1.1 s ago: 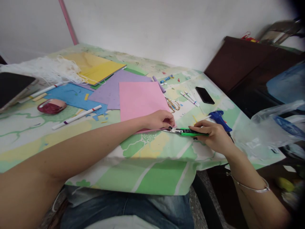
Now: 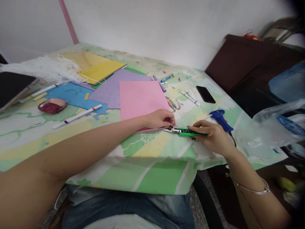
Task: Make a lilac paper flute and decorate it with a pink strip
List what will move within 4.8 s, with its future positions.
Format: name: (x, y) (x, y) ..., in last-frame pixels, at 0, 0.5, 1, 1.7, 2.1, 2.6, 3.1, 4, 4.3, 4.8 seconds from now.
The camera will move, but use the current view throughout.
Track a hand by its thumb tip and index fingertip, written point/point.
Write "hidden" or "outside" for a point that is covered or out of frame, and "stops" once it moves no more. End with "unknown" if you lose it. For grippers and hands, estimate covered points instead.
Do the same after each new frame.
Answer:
left hand: (170, 126)/(173, 127) (169, 126)/(173, 127) (169, 126)/(173, 127) (169, 125)/(173, 127) (170, 126)/(173, 127) (169, 125)/(174, 127) (169, 126)/(174, 127) (165, 124)/(167, 121) (149, 128)/(153, 129) (147, 128)/(150, 129)

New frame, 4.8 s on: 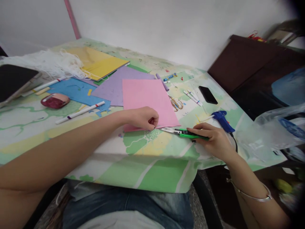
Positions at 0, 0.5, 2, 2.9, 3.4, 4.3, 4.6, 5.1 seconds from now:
green utility knife: (187, 134) (185, 134) (185, 134) (186, 135) (185, 136) (184, 133) (184, 129) (183, 129)

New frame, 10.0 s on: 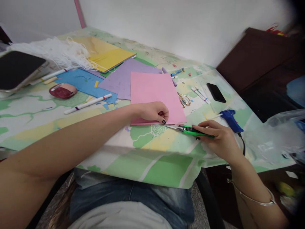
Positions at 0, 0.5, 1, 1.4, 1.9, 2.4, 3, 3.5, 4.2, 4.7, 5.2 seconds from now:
green utility knife: (191, 130) (192, 131) (191, 130) (190, 129) (190, 130) (190, 129) (189, 129) (192, 123) (190, 116) (186, 116) (185, 117)
pink paper sheet: (155, 95) (155, 96) (155, 98) (155, 98) (154, 99) (154, 101) (153, 104) (150, 101) (153, 94) (154, 86) (155, 86)
left hand: (162, 121)/(164, 123) (148, 95)/(137, 76) (147, 92)/(137, 78) (145, 92)/(133, 75) (147, 90)/(138, 72) (150, 85)/(149, 78) (153, 85)/(158, 75) (153, 75)/(152, 75) (151, 83)/(151, 79) (156, 114)/(156, 113) (158, 116)/(162, 109)
right hand: (201, 133)/(192, 128) (202, 135)/(193, 127) (202, 134)/(191, 126) (201, 134)/(190, 125) (202, 135)/(191, 126) (202, 134)/(191, 125) (199, 132)/(189, 124) (201, 127)/(192, 119) (198, 121)/(191, 114) (190, 119)/(191, 109) (194, 120)/(193, 116)

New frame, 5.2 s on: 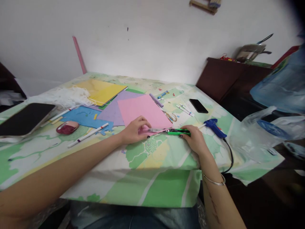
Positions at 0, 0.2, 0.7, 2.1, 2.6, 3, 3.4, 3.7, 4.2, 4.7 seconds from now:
green utility knife: (174, 132) (175, 133) (177, 134) (179, 135) stops
left hand: (148, 136)/(152, 129) (147, 136)/(151, 127) (149, 136)/(152, 129) (147, 135)/(151, 134) (146, 135)/(150, 137) (148, 135)/(151, 135) (151, 135)/(152, 136) (148, 134)/(150, 135) stops
right hand: (182, 134)/(180, 130) (183, 134)/(181, 130) (186, 136)/(183, 131) (187, 137)/(185, 133) stops

